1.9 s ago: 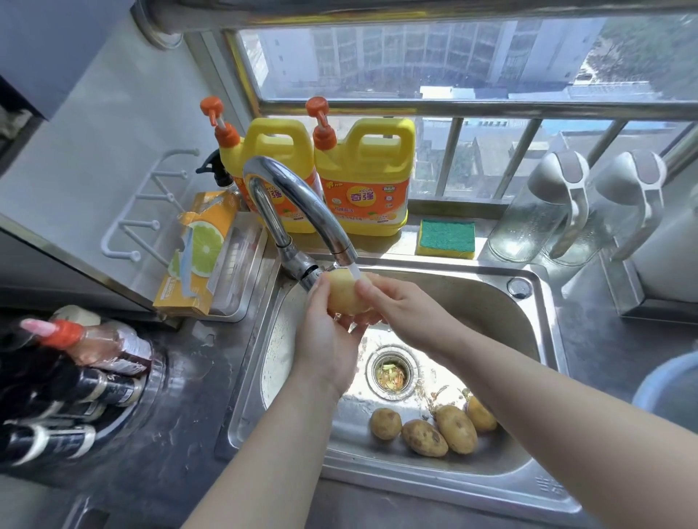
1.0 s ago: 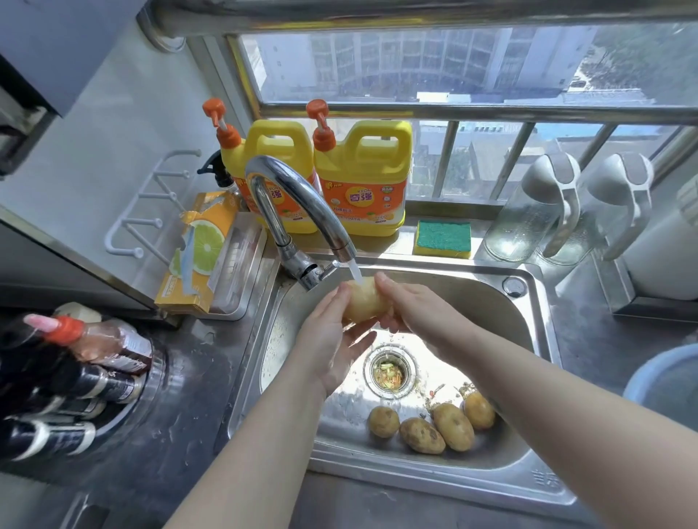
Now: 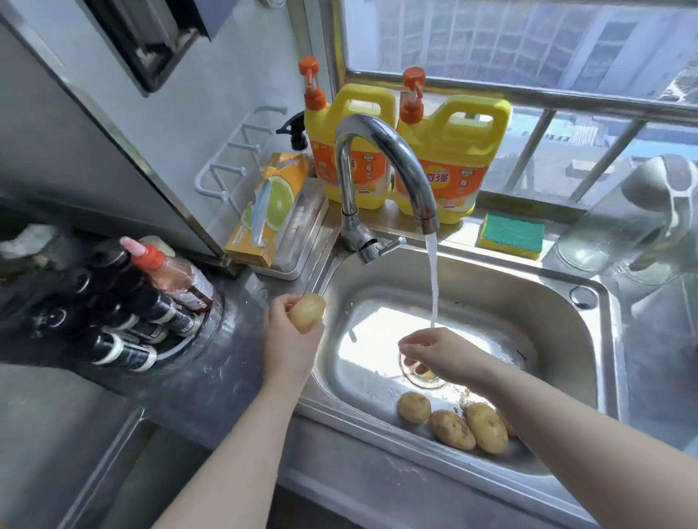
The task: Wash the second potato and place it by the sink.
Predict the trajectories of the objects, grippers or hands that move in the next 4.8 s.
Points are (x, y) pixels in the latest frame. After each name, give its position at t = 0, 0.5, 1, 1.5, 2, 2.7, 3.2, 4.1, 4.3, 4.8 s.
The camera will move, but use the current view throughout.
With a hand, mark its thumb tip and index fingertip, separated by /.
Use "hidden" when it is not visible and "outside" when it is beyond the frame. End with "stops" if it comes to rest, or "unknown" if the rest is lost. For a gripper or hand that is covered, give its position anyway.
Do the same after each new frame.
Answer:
pale yellow oval potato: (306, 312) (278, 304) stops
small round brownish potato: (413, 408) (413, 408) (407, 391) (400, 372) (431, 277) (437, 287) (427, 279) (419, 288) (403, 287) (424, 293)
left hand: (322, 324)/(302, 304) (288, 309)/(266, 293) (290, 322)/(278, 296) (359, 327)/(359, 308) (447, 281)/(435, 261) (443, 273)/(444, 268) (410, 263)/(435, 267) (403, 268)/(419, 273) (386, 264)/(402, 270) (411, 274)/(426, 272)
right hand: (403, 349)/(399, 352) (418, 368)/(413, 370) (417, 405)/(408, 400) (396, 369)/(400, 379) (440, 255)/(408, 273) (447, 269)/(420, 289) (416, 279)/(413, 267) (422, 268)/(419, 273) (423, 269)/(430, 281) (417, 269)/(403, 271)

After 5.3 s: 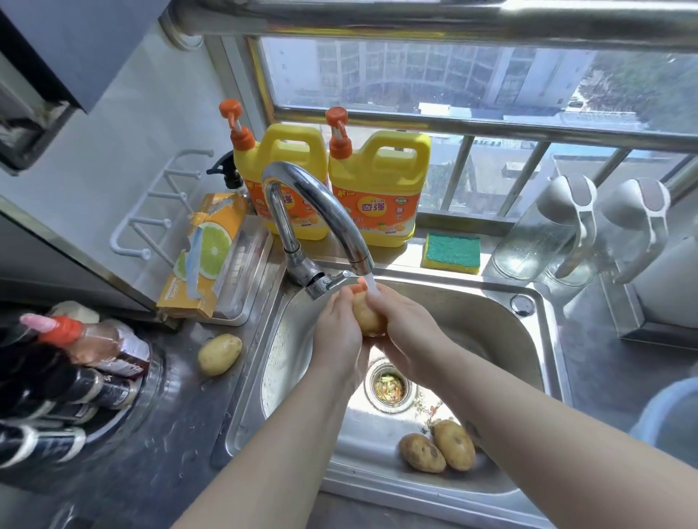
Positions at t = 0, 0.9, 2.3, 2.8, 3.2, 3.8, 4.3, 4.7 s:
left hand: (348, 295)/(368, 292) (348, 297)/(380, 295) (347, 297)/(374, 308) (359, 294)/(374, 306) (372, 302)/(380, 313) (358, 300)/(392, 321) (360, 299)/(396, 325) (351, 302)/(379, 328)
right hand: (363, 300)/(343, 293) (362, 309)/(350, 306) (356, 310)/(352, 291) (363, 302)/(352, 301) (369, 293)/(360, 304) (366, 302)/(366, 297) (370, 293)/(364, 306) (356, 326)/(354, 296)

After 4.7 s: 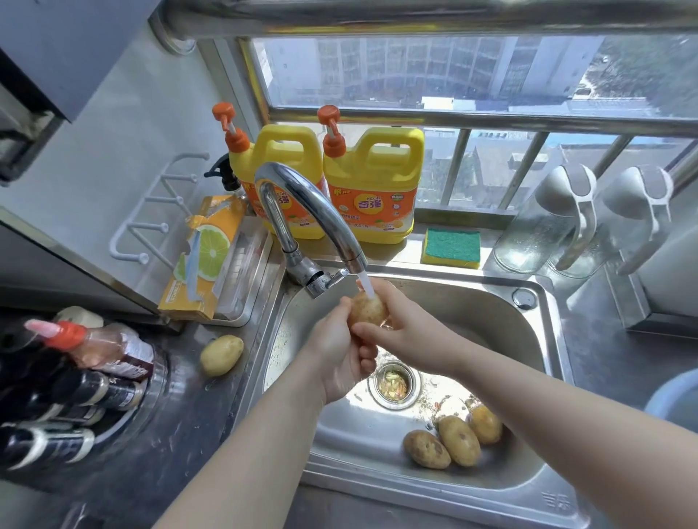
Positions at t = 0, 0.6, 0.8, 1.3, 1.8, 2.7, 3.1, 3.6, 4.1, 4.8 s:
left hand: (348, 300)/(376, 325) (348, 300)/(374, 329) (350, 297)/(377, 327) (356, 298)/(372, 310) (372, 305)/(375, 299) (344, 290)/(371, 331) (368, 290)/(379, 296) (350, 288)/(373, 292) (356, 289)/(369, 287) (340, 289)/(359, 288)
right hand: (353, 324)/(351, 294) (370, 299)/(351, 302) (356, 310)/(356, 291) (376, 283)/(360, 279) (384, 288)/(369, 284) (354, 336)/(354, 295) (380, 284)/(358, 315) (364, 327)/(353, 292) (357, 334)/(364, 296) (357, 339)/(354, 297)

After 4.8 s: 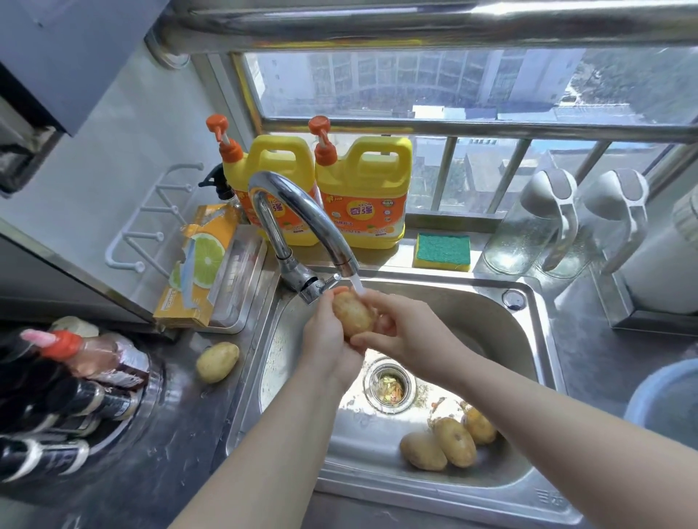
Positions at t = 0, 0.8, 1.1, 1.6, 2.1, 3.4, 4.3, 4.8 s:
small round brownish potato: (353, 313) (351, 321) (367, 317) (363, 314) (357, 314) (351, 312) (358, 314) (353, 318)
left hand: (334, 293)/(352, 292) (339, 306)/(380, 306) (346, 305)/(395, 311) (344, 300)/(370, 300) (343, 307)/(363, 302) (342, 310)/(347, 300) (349, 305)/(369, 291) (340, 303)/(360, 299)
right hand: (351, 342)/(347, 300) (348, 340)/(339, 296) (370, 289)/(359, 309) (346, 296)/(346, 311) (365, 295)/(352, 305) (361, 285)/(339, 301) (346, 316)/(339, 292) (352, 318)/(339, 299)

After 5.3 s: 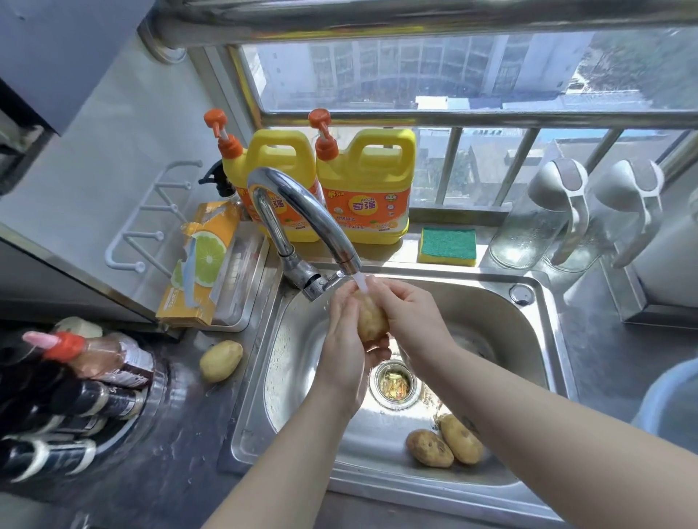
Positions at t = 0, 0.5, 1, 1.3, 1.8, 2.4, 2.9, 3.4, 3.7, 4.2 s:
left hand: (362, 295)/(377, 282) (342, 295)/(363, 288) (382, 308)/(373, 291) (343, 299)/(361, 290) (358, 307)/(371, 294) (383, 322)/(362, 284) (383, 329)/(367, 289) (388, 336)/(374, 301) (382, 332)/(374, 297) (386, 337)/(372, 293)
right hand: (365, 282)/(354, 289) (354, 317)/(342, 293) (375, 286)/(350, 300) (362, 310)/(344, 296) (351, 306)/(350, 304) (355, 305)/(343, 296) (355, 314)/(347, 295) (361, 309)/(349, 301) (353, 325)/(349, 310) (357, 319)/(347, 312)

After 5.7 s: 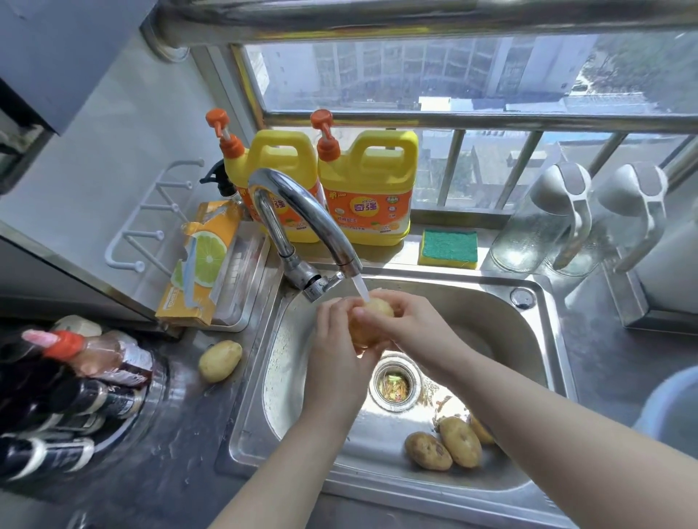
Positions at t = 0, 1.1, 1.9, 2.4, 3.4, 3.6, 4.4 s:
small round brownish potato: (371, 322) (369, 325) (366, 328) (372, 326) (361, 310) (347, 303) (366, 296)
left hand: (386, 341)/(361, 303) (382, 348)/(366, 305) (377, 352)/(361, 308) (374, 315)/(389, 318) (364, 296)/(385, 321) (350, 293)/(361, 313) (360, 287)/(410, 311)
right hand: (355, 314)/(352, 308) (373, 313)/(356, 314) (363, 305)/(354, 315) (373, 290)/(351, 307) (366, 286)/(367, 295) (352, 310)/(348, 284) (351, 305)/(353, 306)

